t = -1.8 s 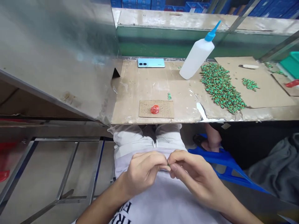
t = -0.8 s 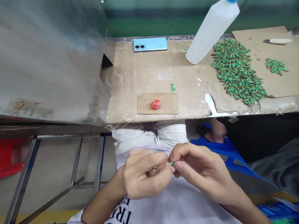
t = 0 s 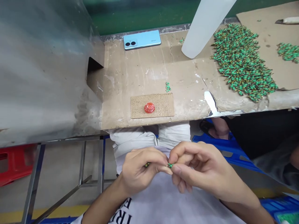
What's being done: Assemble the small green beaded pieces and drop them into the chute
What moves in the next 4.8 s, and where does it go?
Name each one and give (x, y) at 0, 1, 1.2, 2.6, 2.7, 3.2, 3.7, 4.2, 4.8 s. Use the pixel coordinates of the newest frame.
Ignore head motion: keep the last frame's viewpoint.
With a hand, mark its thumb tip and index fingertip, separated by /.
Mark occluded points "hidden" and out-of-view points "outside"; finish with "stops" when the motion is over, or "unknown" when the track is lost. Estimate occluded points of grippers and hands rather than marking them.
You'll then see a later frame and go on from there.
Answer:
handful of green and gold beaded pieces: (147, 165) hidden hidden (142, 123) (138, 124) (136, 121) (134, 116) (139, 118) (140, 119)
green and gold beaded piece: (170, 166) (166, 142) (164, 140) hidden hidden hidden hidden hidden hidden
tiny green bead pin: hidden hidden hidden hidden hidden (172, 85) (166, 95) (154, 111) (153, 107)
left hand: (171, 164)/(168, 168) (160, 139)/(164, 145) (159, 136)/(162, 142) (143, 111)/(147, 117) (139, 110)/(146, 116) (135, 109)/(140, 116) (144, 109)/(147, 112) (151, 109)/(154, 111) (150, 109)/(153, 118)
right hand: (169, 170)/(171, 170) (165, 149)/(167, 147) (163, 146)/(165, 146) (171, 86)/(167, 90) (169, 87)/(167, 91) (173, 87)/(175, 87) (165, 95)/(170, 97) (157, 110)/(157, 112) (160, 115)/(153, 114)

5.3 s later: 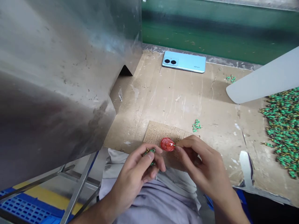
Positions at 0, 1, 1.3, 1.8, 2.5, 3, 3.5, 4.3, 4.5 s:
handful of green and gold beaded pieces: (151, 157) (149, 152) (151, 162) (155, 169) (160, 173) (158, 173) (153, 174) (156, 184) (155, 185)
tiny green bead pin: (175, 145) (179, 147) (199, 154) (195, 156) (197, 155) (191, 177) (187, 176) (186, 189) (185, 191)
green and gold beaded piece: hidden hidden (160, 159) (167, 165) (173, 172) (177, 176) (179, 175) (184, 189) (183, 191)
left hand: (158, 150)/(160, 154) (156, 151)/(160, 158) (161, 161)/(165, 160) (170, 167)/(173, 165) (177, 177)/(177, 172) (180, 180)/(177, 170) (179, 177)/(179, 174) (182, 188)/(188, 189) (181, 189)/(187, 191)
right hand: (179, 149)/(176, 152) (188, 150)/(185, 154) (204, 157)/(204, 162) (199, 158)/(199, 165) (201, 157)/(203, 163) (193, 179)/(193, 187) (187, 179)/(188, 182) (185, 189)/(190, 201) (185, 188)/(192, 202)

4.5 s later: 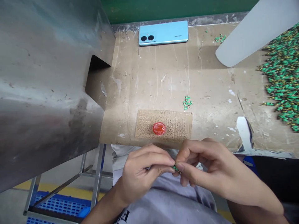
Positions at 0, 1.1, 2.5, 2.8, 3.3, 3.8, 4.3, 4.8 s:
handful of green and gold beaded pieces: (148, 168) (150, 167) hidden (153, 170) (155, 174) (157, 174) (160, 179) (162, 178)
tiny green bead pin: (176, 167) (177, 170) (181, 172) (180, 170) (177, 167) (177, 168) (185, 169) (186, 167)
green and gold beaded piece: (174, 168) (176, 170) (179, 173) (179, 171) (176, 167) (176, 169) (184, 169) (184, 167)
left hand: (173, 166)/(177, 167) (176, 168)/(177, 170) (178, 174)/(180, 177) (188, 177)/(183, 170) (172, 169)/(180, 168) (169, 167)/(174, 173) (176, 169)/(185, 170) (173, 167)/(182, 171)
right hand: (175, 165)/(182, 176) (178, 170)/(181, 178) (180, 178)/(179, 179) (184, 175)/(181, 179) (185, 173)/(176, 181) (184, 171)/(172, 176) (185, 173)/(183, 173) (183, 170)/(187, 170)

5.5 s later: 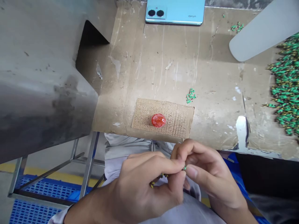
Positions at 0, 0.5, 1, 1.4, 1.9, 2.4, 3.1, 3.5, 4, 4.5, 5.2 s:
handful of green and gold beaded pieces: (157, 180) (158, 177) (155, 172) (152, 180) hidden hidden hidden hidden hidden (152, 170) hidden
tiny green bead pin: (185, 168) (185, 166) (183, 162) (181, 161) (188, 168) (183, 170) (184, 165) (185, 164) (182, 163) (179, 161) (183, 167)
green and gold beaded piece: (185, 168) (184, 167) (182, 163) (181, 161) (187, 169) (183, 170) (184, 165) (184, 164) (181, 163) (178, 162) (182, 167)
left hand: (179, 169)/(189, 174) (180, 168)/(191, 171) (173, 162)/(183, 166) (169, 160)/(183, 168) (175, 169)/(189, 182) (179, 171)/(183, 181) (176, 171)/(180, 181) (177, 176)/(186, 181) (176, 172)/(182, 178) (174, 162)/(177, 165) (184, 175)/(182, 177)
right hand: (187, 168)/(180, 166) (181, 172)/(183, 169) (176, 165)/(178, 166) (174, 165)/(171, 165) (181, 172)/(177, 177) (184, 175)/(179, 179) (178, 173)/(179, 174) (175, 167)/(175, 177) (173, 165)/(174, 178) (175, 168)/(168, 164) (181, 170)/(177, 172)

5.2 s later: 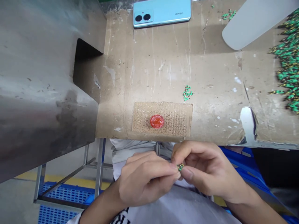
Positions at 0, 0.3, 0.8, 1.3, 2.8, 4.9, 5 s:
handful of green and gold beaded pieces: hidden hidden hidden hidden (150, 180) hidden (160, 169)
left hand: (181, 175)/(180, 177) (180, 177)/(182, 179) (176, 176)/(185, 180) (176, 174)/(185, 179) (183, 176)/(179, 176) unknown
right hand: (178, 170)/(176, 172) (181, 173)/(177, 175) (182, 175)/(179, 174) (180, 173)/(178, 173) (176, 171)/(179, 171) (283, 91)/(288, 87) outside

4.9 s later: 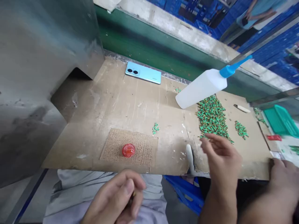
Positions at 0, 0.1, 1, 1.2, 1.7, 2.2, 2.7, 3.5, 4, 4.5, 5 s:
handful of green and gold beaded pieces: hidden (125, 206) (117, 200) (116, 206) (117, 202) (118, 198) (116, 197) (127, 193) (126, 193) (128, 196) (127, 195)
green and gold beaded piece: hidden (137, 183) (130, 180) (128, 181) (138, 191) (137, 209) (133, 206) (142, 200) hidden hidden hidden
tiny green bead pin: hidden hidden hidden hidden hidden hidden hidden hidden (146, 181) (148, 187) hidden
right hand: (202, 138)/(205, 136) (217, 133)/(220, 131) (158, 135)/(156, 135) (158, 134)/(157, 134) (159, 131)/(157, 132) (168, 133)/(167, 131) (165, 131)/(160, 129) (155, 180)/(147, 177) (152, 187)/(147, 181) (149, 188)/(149, 193) (154, 189)/(146, 188)

